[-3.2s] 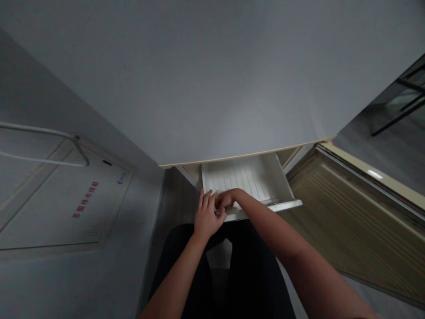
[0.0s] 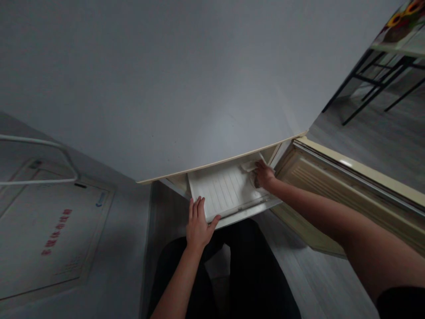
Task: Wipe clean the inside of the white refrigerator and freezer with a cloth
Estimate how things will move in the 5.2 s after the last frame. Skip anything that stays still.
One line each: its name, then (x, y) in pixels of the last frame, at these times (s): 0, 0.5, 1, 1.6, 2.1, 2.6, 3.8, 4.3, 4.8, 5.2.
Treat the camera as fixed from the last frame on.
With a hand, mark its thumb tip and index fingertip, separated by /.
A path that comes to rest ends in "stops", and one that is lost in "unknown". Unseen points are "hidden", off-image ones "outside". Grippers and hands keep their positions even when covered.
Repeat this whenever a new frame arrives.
white cleaning cloth: (252, 169) (287, 204) (270, 206) (250, 209) (261, 206) hidden (262, 207) (264, 208) (223, 219) (238, 210)
white plastic freezer drawer: (229, 189) (229, 189) (229, 189) (229, 189) (235, 189) (238, 189) (237, 183) (237, 183) (234, 181) (236, 178)
left hand: (217, 214)/(204, 198) (217, 214)/(209, 203) (216, 214)/(210, 205) (214, 216)/(209, 203) (206, 230)/(197, 223) (225, 217)/(229, 214) (208, 226)/(204, 227) (207, 224)/(219, 222) (209, 210)/(224, 205) (223, 196)/(241, 199)
right hand: (249, 165)/(250, 166) (279, 216)/(276, 209) unknown

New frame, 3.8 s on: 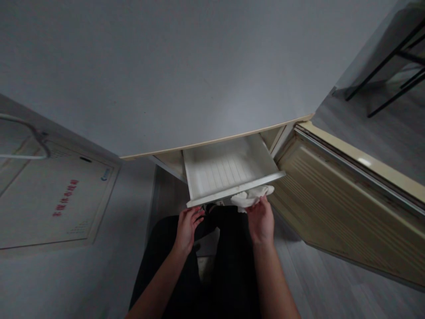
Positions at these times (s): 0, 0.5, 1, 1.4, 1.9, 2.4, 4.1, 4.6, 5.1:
white cleaning cloth: (251, 196) (256, 198) (211, 204) (227, 197) (226, 196) (235, 192) (207, 201) (231, 199) (234, 198)
white plastic freezer drawer: (227, 170) (227, 170) (225, 166) (227, 164) (228, 162) (227, 159) (222, 148) stops
left hand: (195, 209)/(193, 209) (196, 207)/(208, 207) (199, 194)/(215, 191) (213, 181)/(233, 186) (217, 184)/(227, 189) (215, 172)/(222, 177) (231, 215)/(234, 215) (229, 188)/(226, 185) (223, 165)/(221, 165)
right hand: (260, 197)/(258, 188) (270, 183)/(270, 177) (208, 201)/(216, 191) (234, 192)/(239, 184) (231, 191)/(243, 181) (240, 192)/(242, 188) unknown

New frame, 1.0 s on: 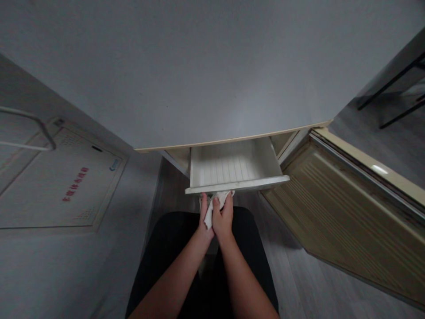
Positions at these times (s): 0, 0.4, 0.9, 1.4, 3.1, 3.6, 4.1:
white cleaning cloth: (216, 203) (233, 198) (232, 196) (241, 193) (213, 199) (236, 200) (239, 199)
white plastic freezer drawer: (234, 167) (237, 164) (236, 162) (236, 159) (231, 149) stops
left hand: (205, 192)/(221, 190) (220, 180)/(239, 187) (224, 184)/(233, 189) (223, 171)/(230, 177) (236, 216)/(239, 216) (236, 189)/(232, 185) (230, 166)/(228, 165)
right hand: (215, 200)/(222, 190) (240, 193)/(245, 185) (238, 192)/(249, 183) (246, 194)/(248, 190) unknown

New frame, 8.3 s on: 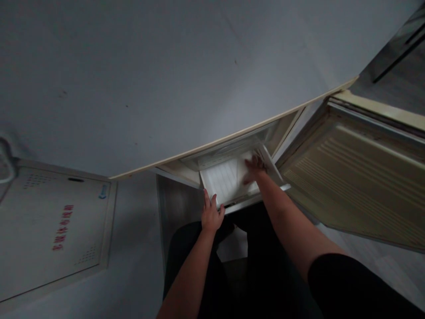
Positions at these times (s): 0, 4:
white cleaning cloth: (251, 170) (266, 167)
right hand: (243, 185)/(243, 161) (279, 179)/(271, 175)

